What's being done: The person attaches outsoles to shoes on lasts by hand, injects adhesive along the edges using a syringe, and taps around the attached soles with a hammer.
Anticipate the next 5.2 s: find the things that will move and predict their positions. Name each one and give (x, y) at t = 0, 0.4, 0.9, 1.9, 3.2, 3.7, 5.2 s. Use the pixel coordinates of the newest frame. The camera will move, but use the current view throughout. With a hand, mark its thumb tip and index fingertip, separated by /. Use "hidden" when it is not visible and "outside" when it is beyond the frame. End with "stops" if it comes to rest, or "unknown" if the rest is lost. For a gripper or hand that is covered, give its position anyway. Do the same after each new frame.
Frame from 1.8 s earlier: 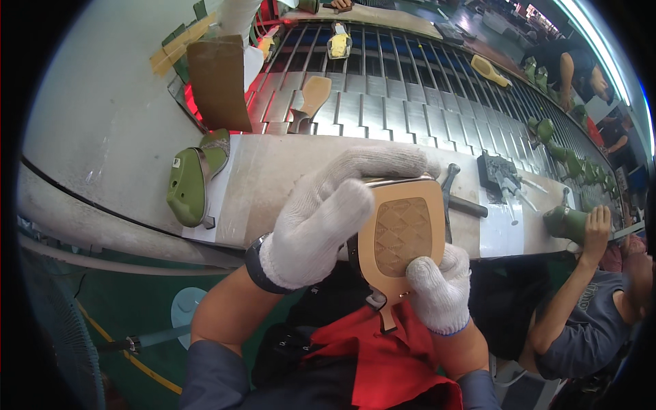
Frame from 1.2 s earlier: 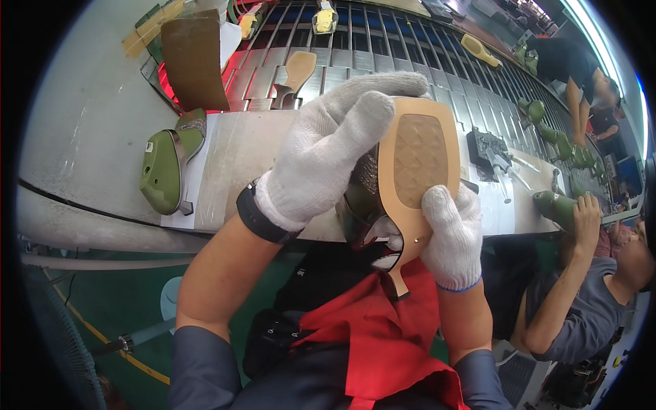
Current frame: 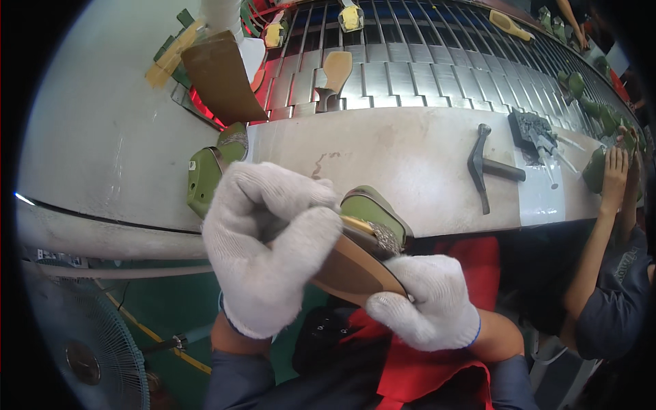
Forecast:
high-heeled shoe on green last with tan sole: (361, 251) (340, 234) (437, 219) (367, 211) (396, 206) (401, 205) (381, 202)
left hand: (329, 217)/(306, 206) (313, 215)/(288, 193) (305, 126)/(363, 123) (300, 155)/(382, 162) (403, 123)/(409, 123) (407, 122)/(410, 122) (372, 228)/(359, 182)
right hand: (367, 291)/(374, 276) (357, 265)/(369, 264) (465, 187)/(466, 107) (392, 244)/(377, 207) (393, 173)/(403, 175) (400, 183)/(409, 172) (403, 221)/(406, 210)

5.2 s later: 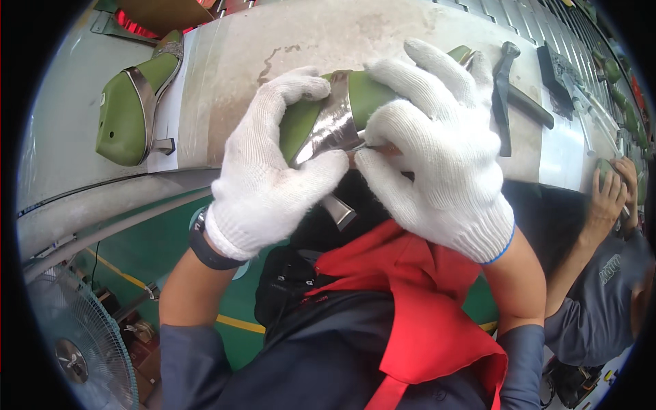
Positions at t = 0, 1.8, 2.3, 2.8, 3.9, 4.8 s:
high-heeled shoe on green last with tan sole: (348, 115) (425, 90) (420, 95) (404, 89) (392, 92) outside
dark metal hammer: (511, 94) (539, 71) (536, 64) (483, 168) (458, 192) (521, 95)
left hand: (332, 153)/(316, 84) (398, 147)/(437, 44) (401, 140)/(428, 38) (386, 93)/(399, 43) (371, 78)/(388, 46) unknown
right hand: (383, 147)/(388, 131) (496, 51)/(485, 32) (500, 38)/(486, 31) (438, 151)/(447, 107) (398, 162)/(405, 118) (497, 57)/(485, 60)

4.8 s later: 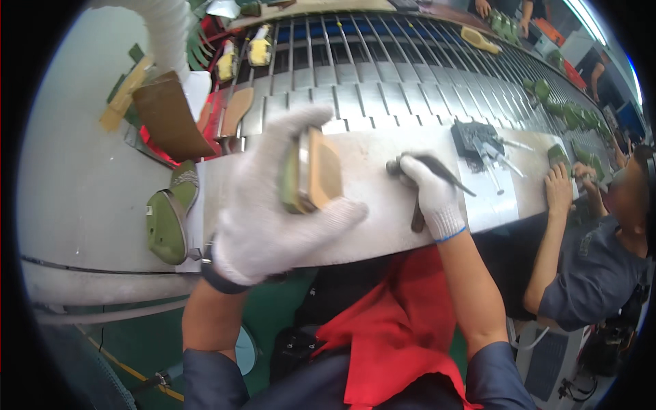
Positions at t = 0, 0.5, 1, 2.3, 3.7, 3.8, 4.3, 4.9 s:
high-heeled shoe on green last with tan sole: (311, 172) (347, 207) (301, 240) (300, 224) (305, 224) (305, 223) (311, 232) (307, 223)
dark metal hammer: (428, 176) (466, 246) (447, 290) (412, 263) (418, 242) (415, 229) (394, 208) (411, 156)
left hand: (333, 202)/(322, 109) (387, 219)/(369, 147) (375, 301)/(363, 268) (329, 262)/(324, 260) (332, 261)/(326, 251) (335, 260)/(327, 252) (349, 268)/(338, 254) (344, 258)/(337, 254)
right hand: (404, 159)/(398, 164) (397, 280)/(402, 217) (391, 311)/(379, 280) (361, 253)/(363, 249) (361, 243)/(358, 227) (356, 229)/(355, 217) (337, 201)/(329, 189) (375, 124)/(359, 137)

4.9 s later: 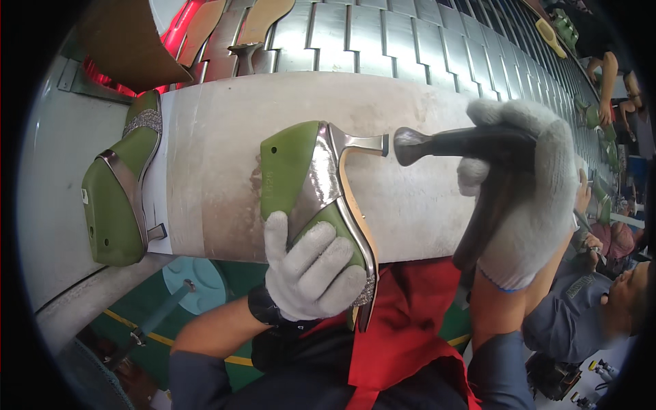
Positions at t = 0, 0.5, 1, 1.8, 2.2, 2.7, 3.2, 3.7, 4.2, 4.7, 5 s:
high-heeled shoe on green last with tan sole: (320, 200) (317, 204) (317, 204) (362, 293) (500, 25) (525, 82) stops
dark metal hammer: (487, 154) (393, 158) (429, 267) (481, 169) stops
left hand: (363, 262)/(359, 265) (371, 265)/(354, 254) (367, 256)/(347, 233) (237, 277)/(287, 235) outside (360, 359)/(362, 347) (382, 245)/(381, 234) (301, 222)/(296, 231) (311, 228)/(308, 225) (303, 256)/(298, 254) (307, 268)/(303, 262)
right hand: (509, 126)/(457, 118) (387, 103)/(374, 129) (421, 289)/(408, 275) (451, 296)/(395, 271) (502, 32)/(508, 36) (477, 246)/(478, 234) (437, 408)/(455, 400) (431, 254)/(435, 249) (432, 261)/(437, 257) (450, 276)/(459, 268) (434, 269)/(439, 268)

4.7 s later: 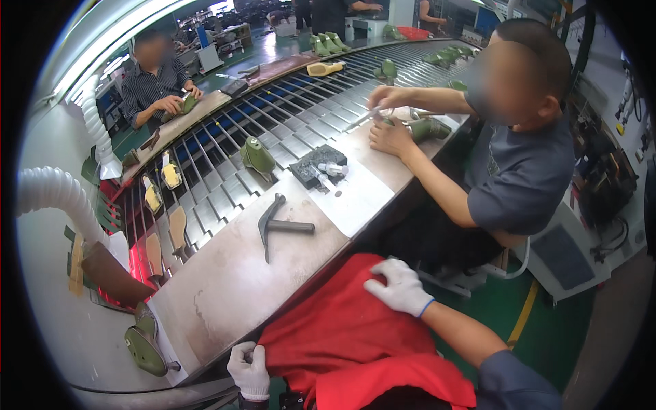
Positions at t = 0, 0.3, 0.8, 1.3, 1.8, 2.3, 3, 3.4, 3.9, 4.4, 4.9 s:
tan outsole with heel: (178, 230) (178, 230) (178, 230) (178, 230) (178, 230) (178, 230) (226, 196) (229, 197) (225, 202) (226, 220) (246, 222)
shoe upper on green last with yellow bottom: (170, 171) (170, 171) (170, 171) (170, 171) (170, 171) (170, 171) (170, 171) (181, 157) (179, 163) (180, 294) (194, 294)
left hand: (258, 343)/(255, 344) (260, 346)/(256, 344) (278, 339)/(274, 333) (244, 348)/(240, 351) (242, 337)/(236, 333) (209, 278)/(192, 264) (215, 209)/(211, 195) (197, 162)/(169, 168) (191, 173)/(164, 170) (202, 321)/(156, 304) (209, 321)/(173, 316)
right hand: (370, 282)/(376, 272) (361, 290)/(366, 286) (348, 298)/(349, 288) (318, 301)/(319, 290) (312, 346)/(314, 336) (238, 273)/(229, 257) (226, 197)/(224, 200) (222, 218)/(225, 197) (220, 226)/(217, 207) (221, 241)/(216, 238) (248, 252)/(246, 219)

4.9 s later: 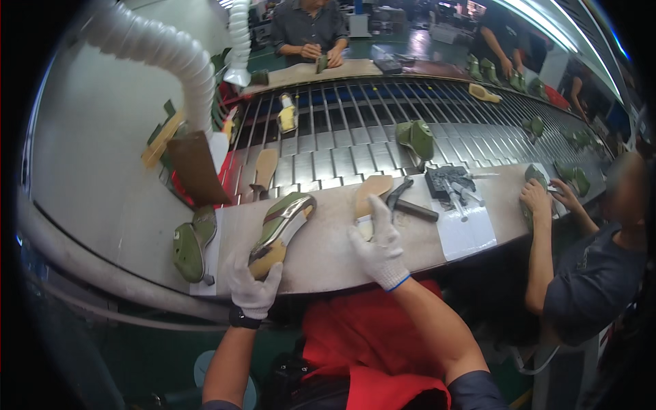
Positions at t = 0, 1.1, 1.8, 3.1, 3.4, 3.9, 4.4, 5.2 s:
tan outsole with heel: (371, 200) (329, 201) (356, 231) (295, 264) (272, 253) (270, 244) (287, 227) (282, 245)
shoe upper on green last with yellow bottom: (281, 234) (274, 229) (245, 224) (257, 217) (260, 225) (265, 215) (279, 234) (269, 224)
left hand: (274, 262)/(244, 241) (272, 264)/(251, 245) (214, 205)/(204, 192) (275, 223)/(305, 209) (291, 282)/(306, 212) (252, 214)/(308, 209) (279, 180)/(322, 173) (272, 242)/(299, 222)
right hand: (353, 225)/(369, 196) (340, 220)/(354, 237) (389, 268)/(388, 255) (313, 291)/(300, 293) (311, 289)/(297, 290) (315, 284)/(304, 289) (337, 241)/(323, 247) (337, 271)/(323, 287)

